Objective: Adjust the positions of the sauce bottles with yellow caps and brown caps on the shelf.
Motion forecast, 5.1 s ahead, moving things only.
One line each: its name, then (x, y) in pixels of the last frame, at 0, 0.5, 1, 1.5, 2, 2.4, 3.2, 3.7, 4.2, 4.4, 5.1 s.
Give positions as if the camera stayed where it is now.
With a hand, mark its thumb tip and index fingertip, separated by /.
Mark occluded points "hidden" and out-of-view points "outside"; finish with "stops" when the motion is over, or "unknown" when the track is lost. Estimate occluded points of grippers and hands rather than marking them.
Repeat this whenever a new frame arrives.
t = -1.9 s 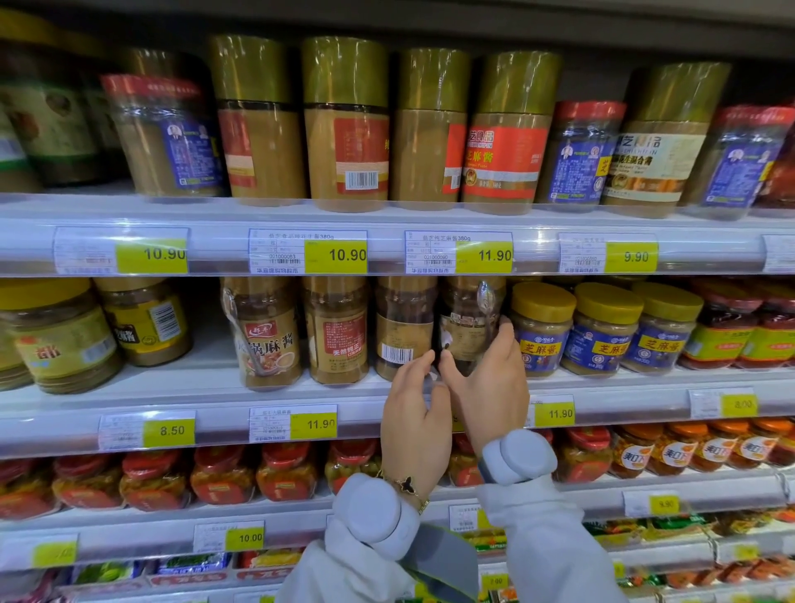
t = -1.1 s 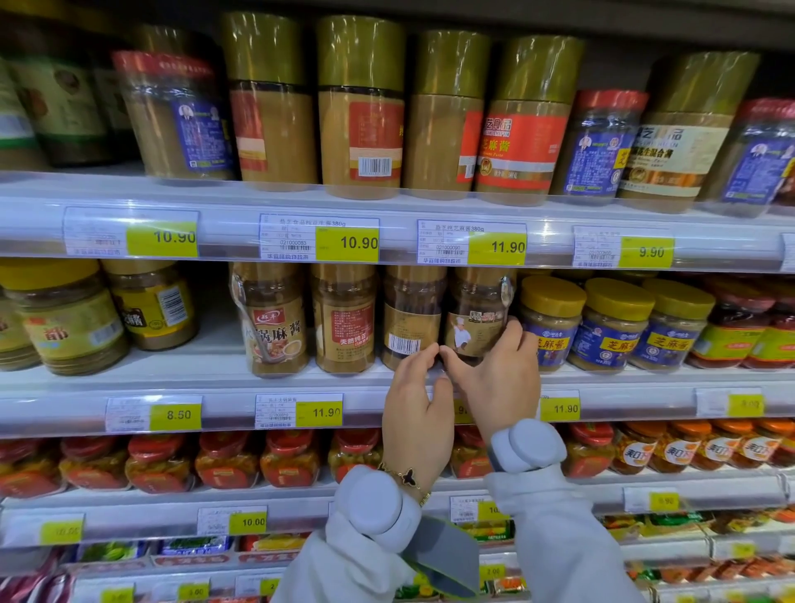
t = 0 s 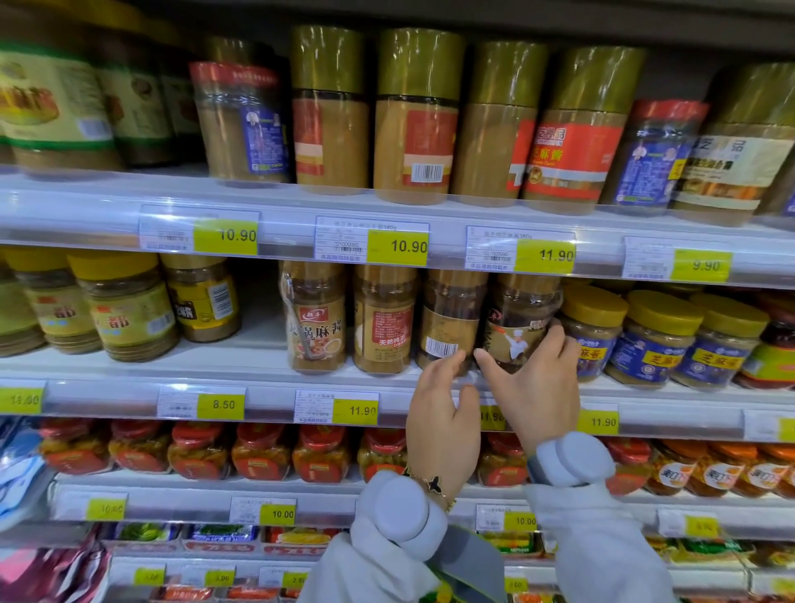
left hand: (466, 380)/(467, 344) (474, 381)/(474, 345) (479, 380)/(475, 344) (491, 384)/(483, 346) (500, 382)/(480, 338) (510, 374)/(485, 335) (502, 379)/(489, 337) (499, 382)/(489, 340) (585, 380)/(564, 331) (591, 380)/(561, 332) (551, 379)/(558, 338)
right hand: (480, 354)/(550, 325) (488, 351)/(551, 321) (493, 355)/(535, 327) (494, 358)/(536, 336) (492, 357)/(542, 330) (493, 360)/(539, 333) (573, 349)/(573, 334) (595, 316)/(596, 307) (610, 314)/(602, 314) (604, 320)/(599, 310) (669, 328)/(646, 313)

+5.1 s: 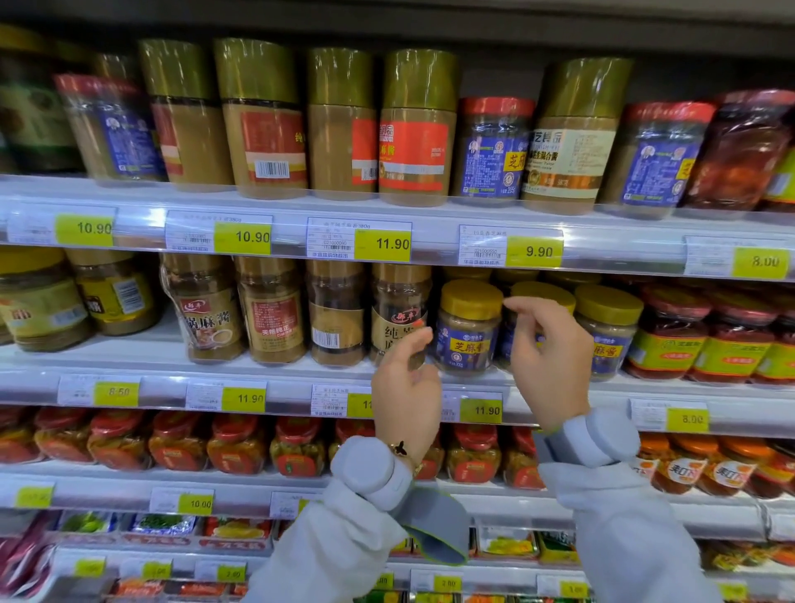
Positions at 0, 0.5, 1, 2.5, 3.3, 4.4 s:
left hand: (423, 367)/(431, 326) (384, 376)/(368, 331) (323, 360)/(308, 320) (306, 365)/(304, 322) stops
right hand: (526, 314)/(508, 301) (424, 377)/(419, 344) (350, 371)/(354, 331) (333, 375)/(357, 336) (341, 364)/(365, 326) (338, 369)/(366, 327)

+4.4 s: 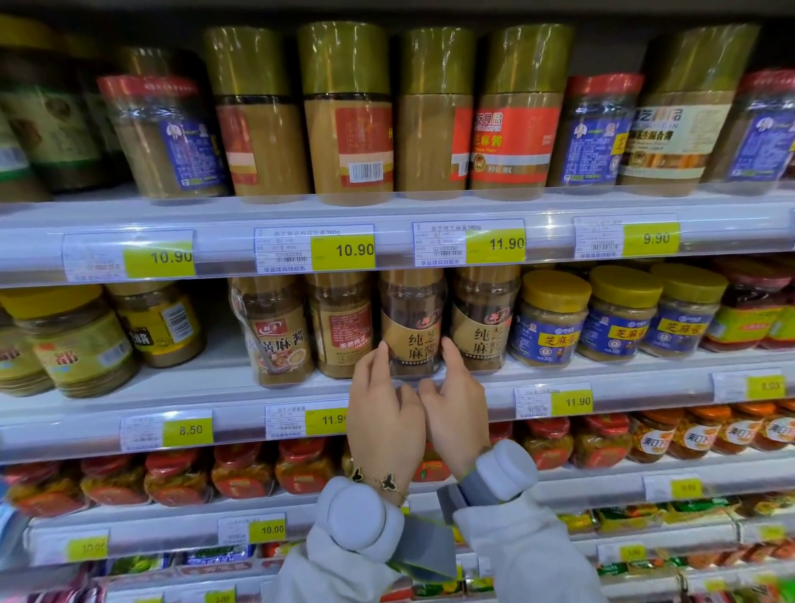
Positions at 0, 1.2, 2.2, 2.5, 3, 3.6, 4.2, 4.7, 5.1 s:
hot pot sauce jar with brown cap: (275, 332) (275, 332) (275, 332) (275, 332) (275, 332) (275, 327) (248, 327) stops
left hand: (399, 380)/(383, 337) (393, 382)/(375, 337) (397, 381)/(379, 335) (398, 379)/(380, 334) (309, 373)/(279, 341) (307, 350)/(225, 309) (283, 371)/(222, 333) (320, 373)/(289, 299) (314, 362)/(293, 319)
right hand: (425, 377)/(443, 330) (430, 376)/(441, 336) (435, 374)/(448, 336) (431, 375)/(450, 337) (393, 383)/(385, 352) (321, 344)/(380, 311) (310, 346)/(361, 331) (320, 352)/(371, 329) (348, 349)/(368, 321)

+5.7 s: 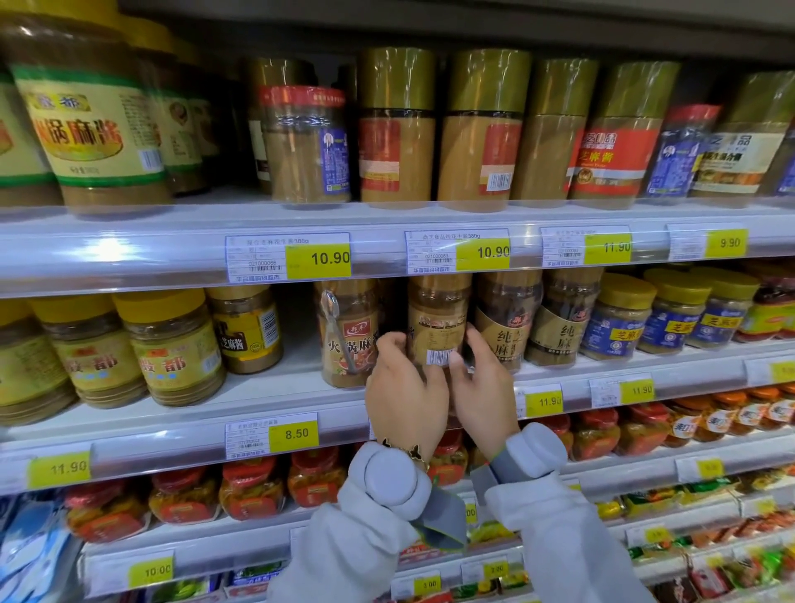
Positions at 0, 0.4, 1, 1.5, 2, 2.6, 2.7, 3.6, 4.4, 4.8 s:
hot pot sauce jar with brown cap: (349, 333) (349, 333) (349, 333) (349, 333) (349, 333) (349, 333) (349, 333) (349, 333) (351, 331) (382, 328)
left hand: (431, 357)/(403, 336) (429, 362)/(396, 327) (427, 365)/(404, 333) (420, 376)/(401, 331) (425, 373)/(401, 328) (459, 355)/(404, 322) (462, 355)/(410, 333) (461, 354)/(415, 343) (380, 361)/(328, 341) (408, 362)/(358, 343)
right hand: (453, 349)/(460, 320) (449, 356)/(466, 330) (457, 356)/(465, 330) (461, 370)/(471, 331) (460, 373)/(464, 338) (469, 392)/(462, 366) (471, 394)/(466, 366) (482, 395)/(472, 370) (470, 397)/(458, 375) (470, 397)/(458, 376)

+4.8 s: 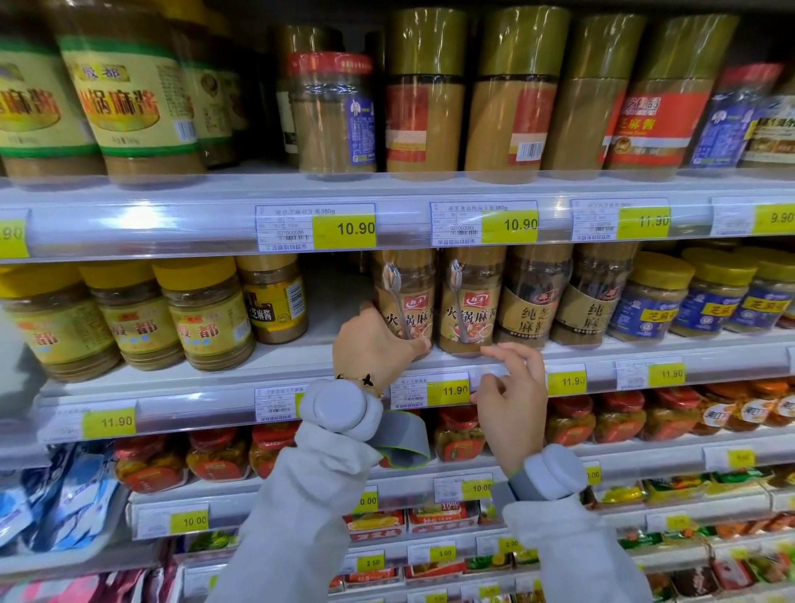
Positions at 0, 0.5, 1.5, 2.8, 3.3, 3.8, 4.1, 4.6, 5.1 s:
yellow-and-black label jar with yellow cap: (275, 298) (275, 298) (274, 299) (289, 312) stops
left hand: (431, 337)/(381, 317) (429, 337)/(384, 325) (240, 359)/(240, 327) (254, 347)/(237, 332) (296, 351)/(273, 305) (312, 345)/(264, 314) (309, 341)/(259, 310) (310, 343)/(266, 304) (303, 344)/(281, 313)
right hand: (491, 373)/(480, 352) (487, 372)/(479, 349) (251, 328)/(287, 300) (260, 329)/(314, 289) (278, 340)/(314, 300) (298, 338)/(320, 299) (299, 344)/(319, 300) (303, 341)/(329, 304) (300, 337)/(325, 314)

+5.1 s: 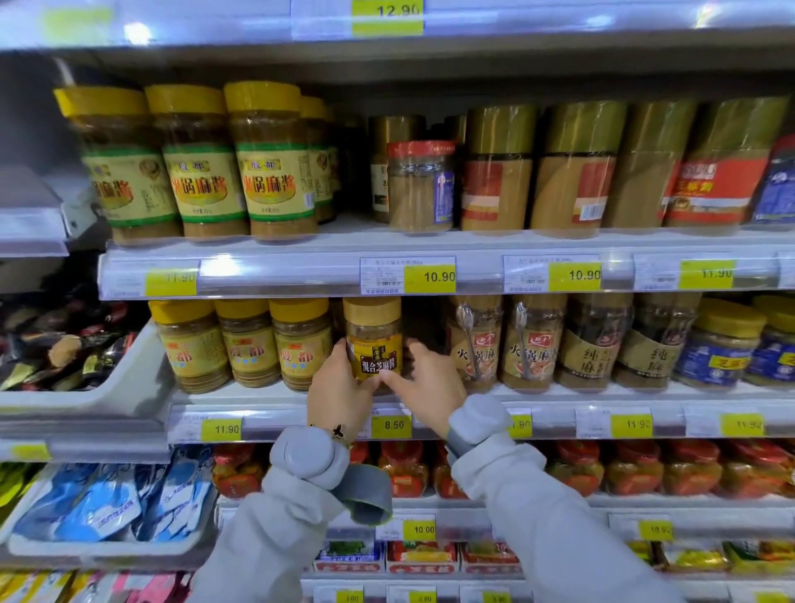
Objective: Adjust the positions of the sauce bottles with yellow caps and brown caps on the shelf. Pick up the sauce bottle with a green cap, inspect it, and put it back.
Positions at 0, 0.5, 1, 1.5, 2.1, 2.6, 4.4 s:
yellow-and-black label jar with yellow cap: (374, 343) (379, 359) stops
white-label sauce jar with green cap: hidden hidden outside outside outside outside (540, 108)
left hand: (381, 375)/(363, 346) (390, 286)/(388, 256) (428, 174)/(398, 129) (511, 181)/(482, 116) outside outside (594, 140)/(494, 69)
right hand: (378, 368)/(399, 349) (425, 310)/(412, 313) (476, 177)/(453, 171) (574, 179)/(556, 167) outside outside (620, 73)/(602, 18)

